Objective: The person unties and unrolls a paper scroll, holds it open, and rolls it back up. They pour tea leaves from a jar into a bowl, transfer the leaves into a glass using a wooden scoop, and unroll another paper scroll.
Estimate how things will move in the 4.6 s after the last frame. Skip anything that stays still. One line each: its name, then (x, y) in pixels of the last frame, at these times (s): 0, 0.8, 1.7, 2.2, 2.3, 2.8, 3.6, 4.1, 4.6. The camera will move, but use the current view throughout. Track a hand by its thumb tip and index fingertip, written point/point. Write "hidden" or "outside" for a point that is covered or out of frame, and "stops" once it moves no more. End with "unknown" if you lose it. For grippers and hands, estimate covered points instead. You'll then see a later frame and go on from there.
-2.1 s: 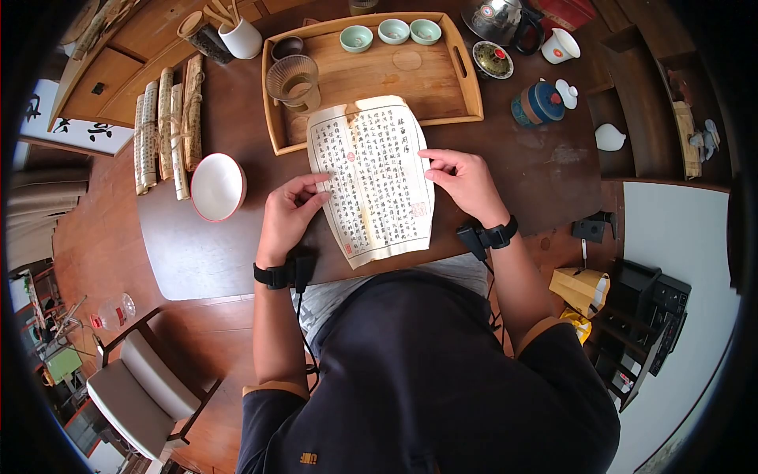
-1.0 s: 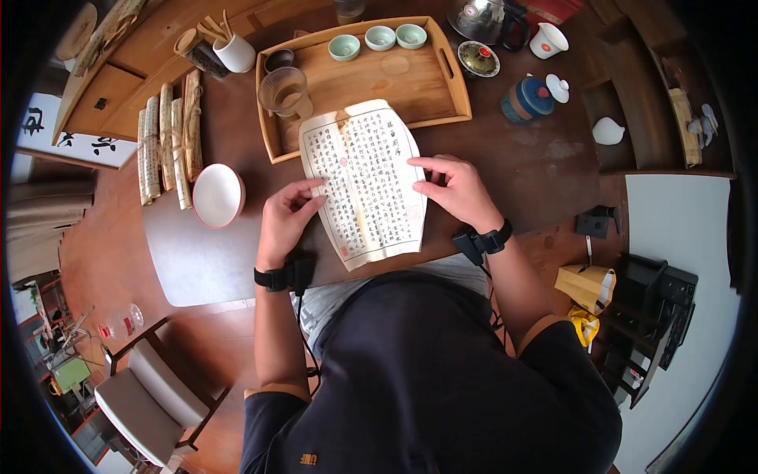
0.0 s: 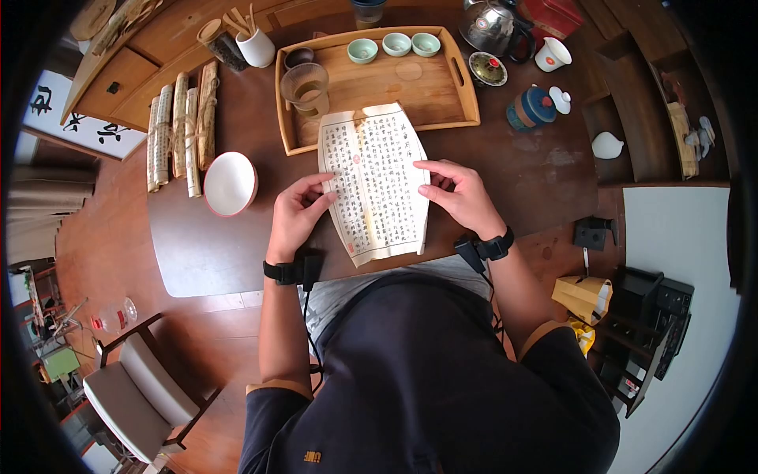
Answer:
calligraphy paper scroll: (373, 182) (367, 184) (316, 182) (327, 191) stops
left hand: (332, 195)/(332, 178) (332, 196)/(331, 177) (313, 187)/(315, 176) (327, 192)/(330, 188) (329, 192)/(331, 188) (329, 191)/(327, 181) stops
right hand: (421, 191)/(413, 168) (418, 211)/(410, 185) (531, 221)/(529, 229) unknown

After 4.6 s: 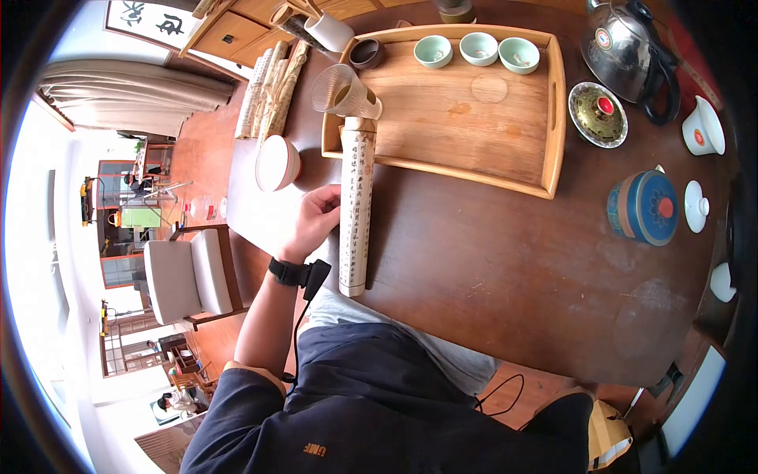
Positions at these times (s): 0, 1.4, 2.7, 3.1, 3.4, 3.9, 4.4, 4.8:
calligraphy paper scroll: (356, 205) (356, 205) (358, 205) (365, 231) (361, 241) (353, 266) (346, 303) (356, 327)
left hand: (352, 205)/(356, 194) (352, 207)/(356, 196) (351, 206)/(358, 193) (341, 226)/(353, 215) (340, 229)/(353, 227) (338, 249)/(353, 248) (318, 283)/(329, 276) (302, 297)/(313, 281)

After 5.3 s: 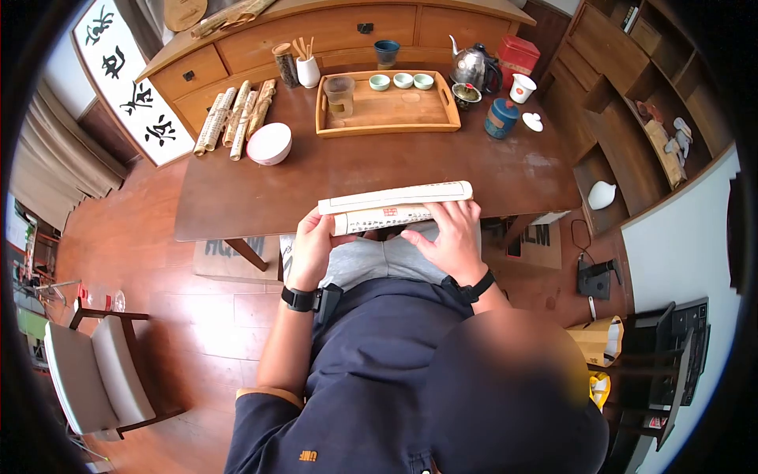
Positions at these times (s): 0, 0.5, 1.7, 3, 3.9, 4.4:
calligraphy paper scroll: (396, 206) (403, 175) (375, 137) (387, 146) stops
left hand: (330, 210)/(345, 205) (352, 197)/(341, 158) (347, 163)/(341, 133) (366, 169)/(363, 140) (363, 168)/(360, 139) (362, 167)/(358, 135)
right hand: (409, 231)/(424, 203) (402, 192)/(402, 191) (419, 141)/(412, 135) (418, 146)/(404, 122) stops

